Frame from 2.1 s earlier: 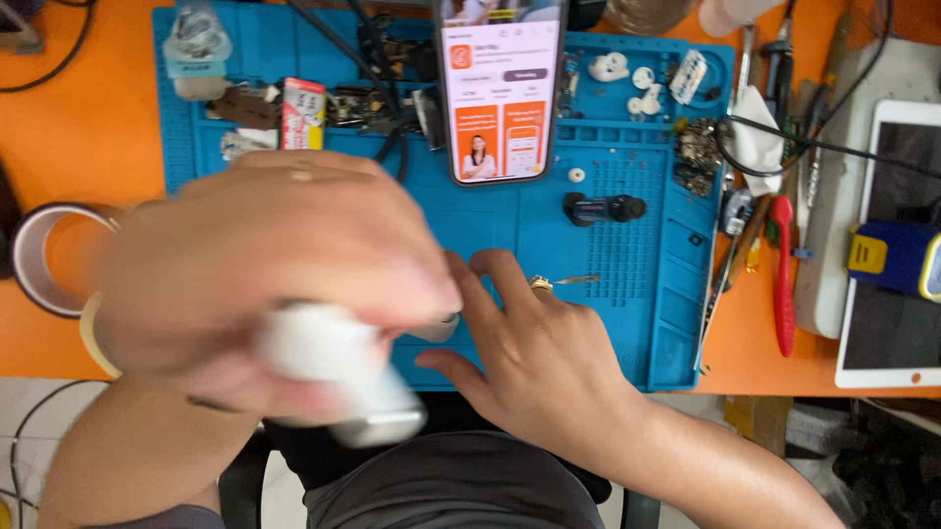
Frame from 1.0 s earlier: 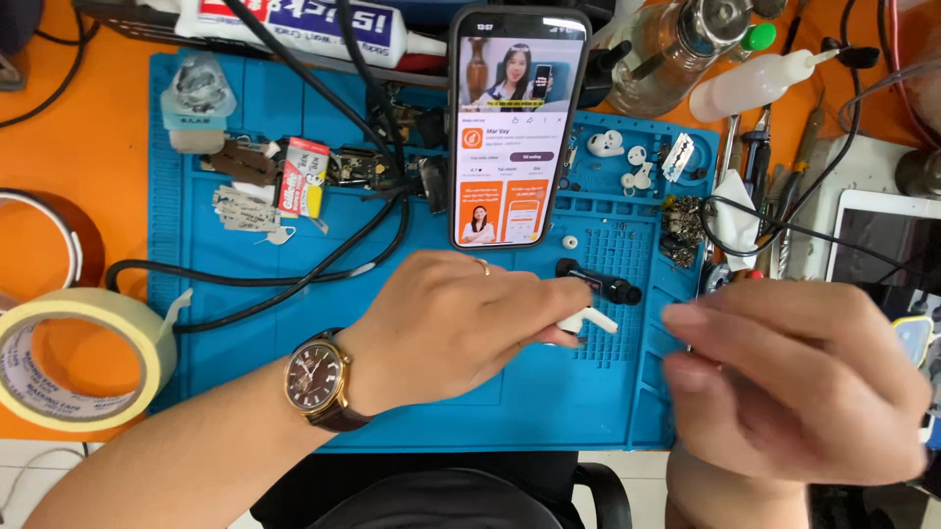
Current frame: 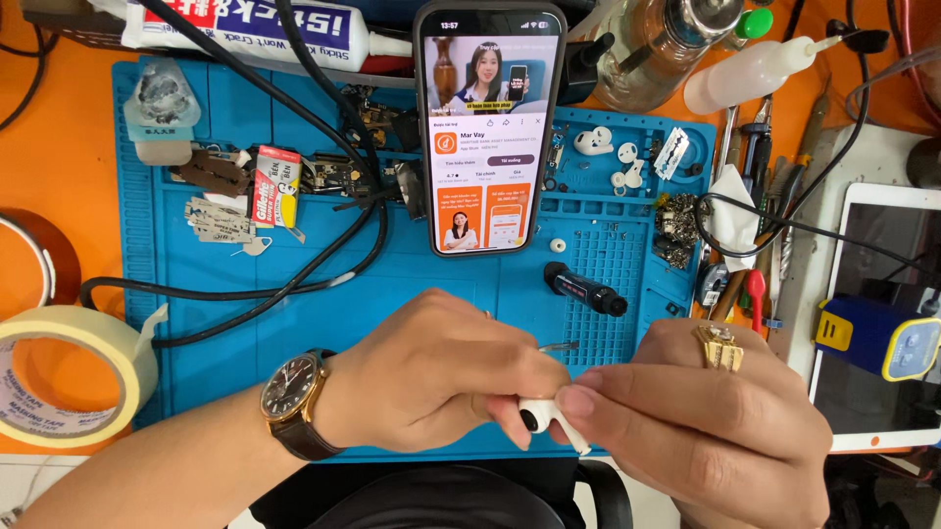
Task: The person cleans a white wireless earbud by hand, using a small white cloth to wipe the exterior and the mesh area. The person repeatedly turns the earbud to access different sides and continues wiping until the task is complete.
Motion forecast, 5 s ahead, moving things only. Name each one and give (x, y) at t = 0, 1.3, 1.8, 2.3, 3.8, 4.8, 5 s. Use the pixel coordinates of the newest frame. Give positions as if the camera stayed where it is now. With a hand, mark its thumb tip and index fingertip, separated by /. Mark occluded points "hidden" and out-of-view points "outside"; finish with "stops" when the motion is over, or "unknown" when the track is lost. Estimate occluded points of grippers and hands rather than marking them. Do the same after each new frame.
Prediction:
left hand: (529, 413)/(553, 402) (540, 410)/(563, 369) (548, 443)/(562, 379) (541, 445)/(569, 373) (549, 434)/(565, 382) (542, 439)/(563, 394) (543, 438)/(564, 394)
right hand: (614, 439)/(573, 404) (587, 400)/(588, 386) (566, 434)/(602, 403) (568, 429)/(591, 408) (605, 426)/(589, 408) (576, 433)/(588, 409) (589, 436)/(578, 416)

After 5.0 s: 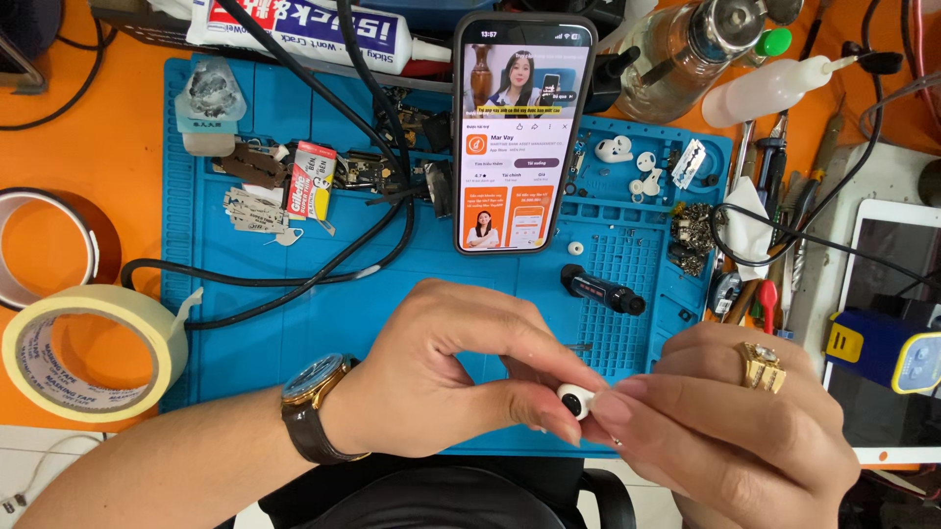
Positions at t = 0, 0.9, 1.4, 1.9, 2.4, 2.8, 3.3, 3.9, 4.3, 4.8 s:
white wireless earbud: (578, 401) (579, 373) (565, 359) (537, 367) (554, 351) (580, 347) (582, 370) (602, 340) (619, 343) (598, 357)
left hand: (576, 423)/(596, 384) (570, 387)/(585, 349) (570, 391)/(573, 339) (557, 425)/(538, 346) (579, 398)/(580, 340) (566, 337)/(567, 365) (559, 365)/(556, 387) (549, 310)/(573, 306) (586, 380)/(588, 332) (572, 351)/(579, 334)
right hand: (617, 426)/(608, 406) (587, 417)/(632, 402) (602, 365)/(608, 338) (603, 365)/(598, 333) (583, 355)/(584, 347) (603, 345)/(595, 352) (579, 381)/(594, 374) (623, 355)/(633, 327) (639, 362)/(642, 312) (595, 372)/(612, 333)

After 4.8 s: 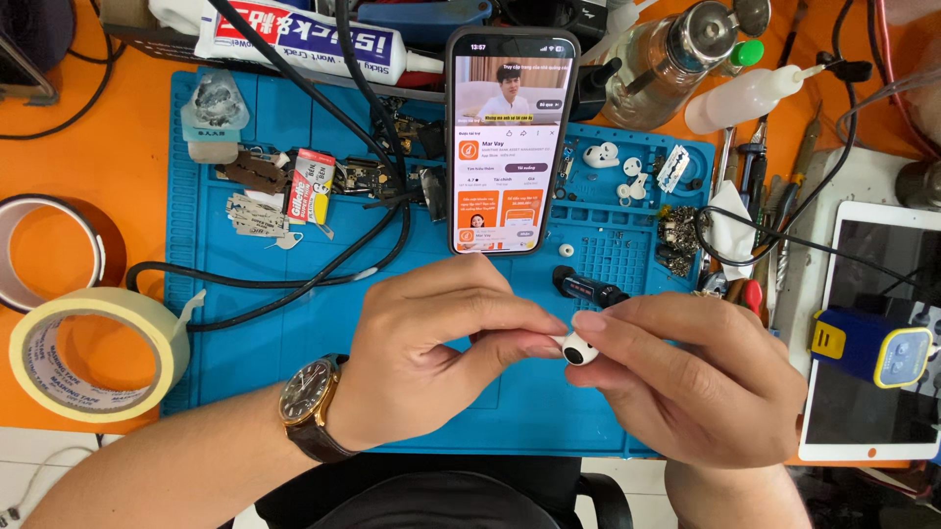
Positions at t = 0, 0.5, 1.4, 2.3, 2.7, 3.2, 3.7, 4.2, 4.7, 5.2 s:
white wireless earbud: (578, 348) (580, 356) (582, 353) (576, 356) (575, 356) (343, 232) (375, 235) (390, 229) (564, 330) (584, 355)
left hand: (553, 343)/(559, 326) (562, 370)/(565, 307) (557, 354)/(569, 340) (564, 372)/(587, 313) (550, 346)/(569, 350) (384, 240)/(416, 241) (394, 244)/(434, 255) (399, 247)/(445, 262) (545, 326)/(542, 317) (526, 343)/(553, 316)
right hand: (577, 363)/(592, 326) (586, 378)/(603, 333) (584, 372)/(595, 330) (598, 370)/(589, 334) (599, 355)/(589, 339) (754, 342)/(776, 287) (739, 346)/(760, 300) (723, 345)/(728, 303) (572, 389)/(607, 306) (592, 373)/(607, 339)

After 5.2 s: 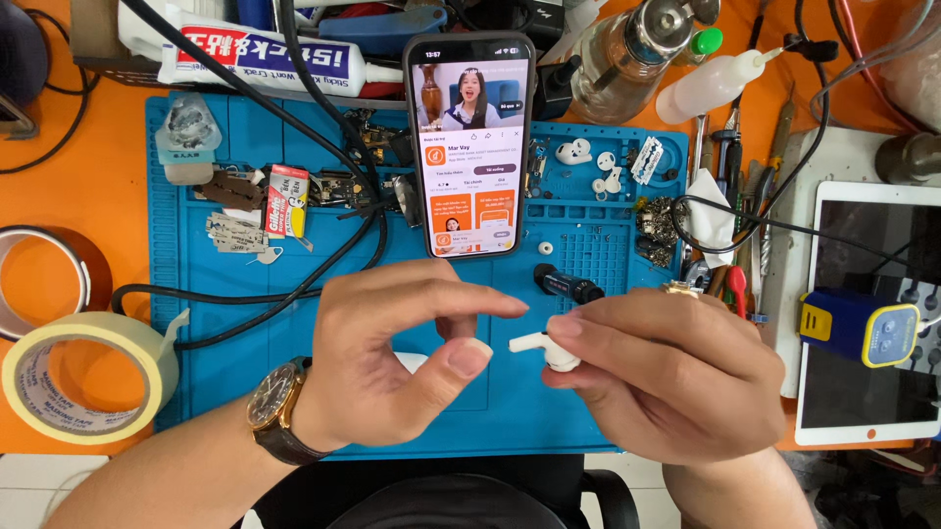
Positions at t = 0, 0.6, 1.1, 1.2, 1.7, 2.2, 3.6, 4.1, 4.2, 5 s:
white wireless earbud: (550, 350) (619, 360) (542, 349) (541, 354) (540, 339) (540, 334) (529, 320) (529, 332) (527, 342) (510, 373)
left hand: (482, 341)/(516, 313) (504, 337)/(523, 335) (518, 352)/(534, 337) (514, 349)/(529, 340) (506, 336)/(520, 334) (523, 353)/(523, 311) (512, 307)/(518, 306) (465, 309)/(518, 238) (458, 301)/(503, 265) (512, 401)/(529, 362)
right hand: (559, 367)/(571, 332) (619, 373)/(658, 338) (540, 379)/(558, 324) (556, 410)/(558, 317) (568, 384)/(551, 303) (551, 360)/(548, 309) (526, 331)/(537, 318) (527, 345)/(543, 327) (528, 353)/(540, 334) (536, 434)/(532, 342)

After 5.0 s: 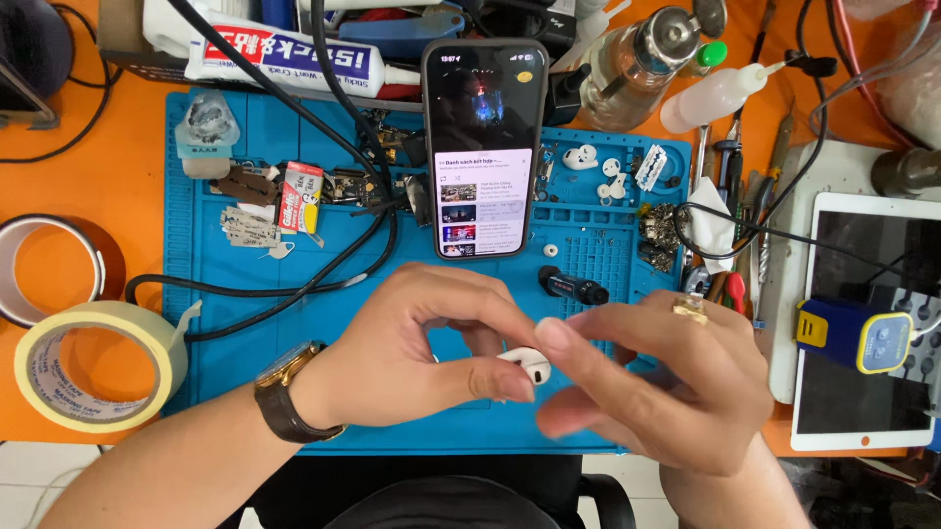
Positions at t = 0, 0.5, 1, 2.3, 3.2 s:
white wireless earbud: (526, 366) (485, 303) (521, 400) (563, 431) (552, 303)
crumpled white tissue: (710, 223) (710, 223) (710, 223) (710, 223) (762, 222)
left hand: (528, 392)/(544, 356) (463, 305)/(523, 296) (511, 395)/(550, 397) (559, 444)/(586, 423) (539, 309)/(566, 290)
right hand: (551, 425)/(548, 336) (509, 467)/(510, 444) (522, 447)/(531, 402) (579, 442)/(560, 405) (808, 244)/(801, 237)

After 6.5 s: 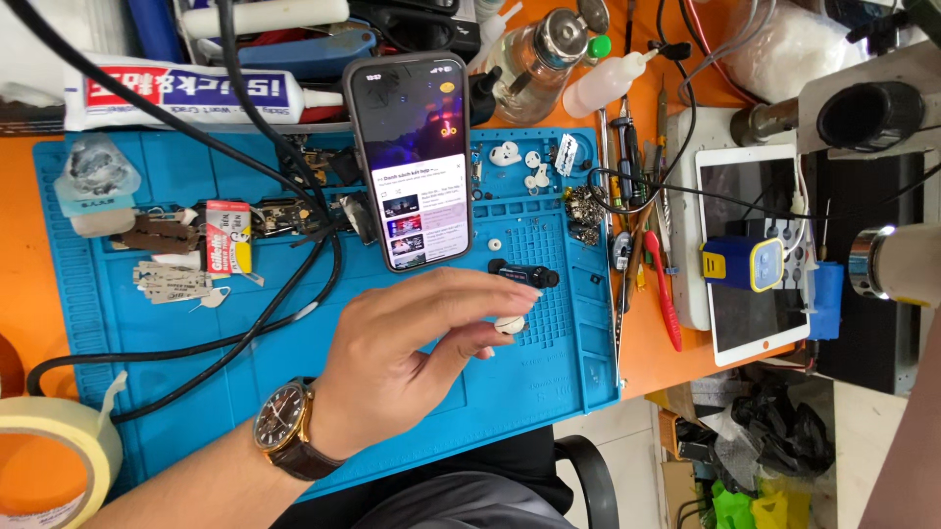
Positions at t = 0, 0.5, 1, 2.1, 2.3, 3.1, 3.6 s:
white wireless earbud: (510, 323) (516, 332) (507, 350) (539, 388) stops
small white wiping cloth: hidden hidden (618, 317) (558, 375) (549, 365) (549, 363) (589, 387)
left hand: (494, 325)/(523, 310) (515, 347)/(527, 324) (500, 352)/(522, 343) (538, 390)/(571, 379) (538, 392)/(562, 372) (537, 389)/(568, 369) (517, 387)/(544, 375)

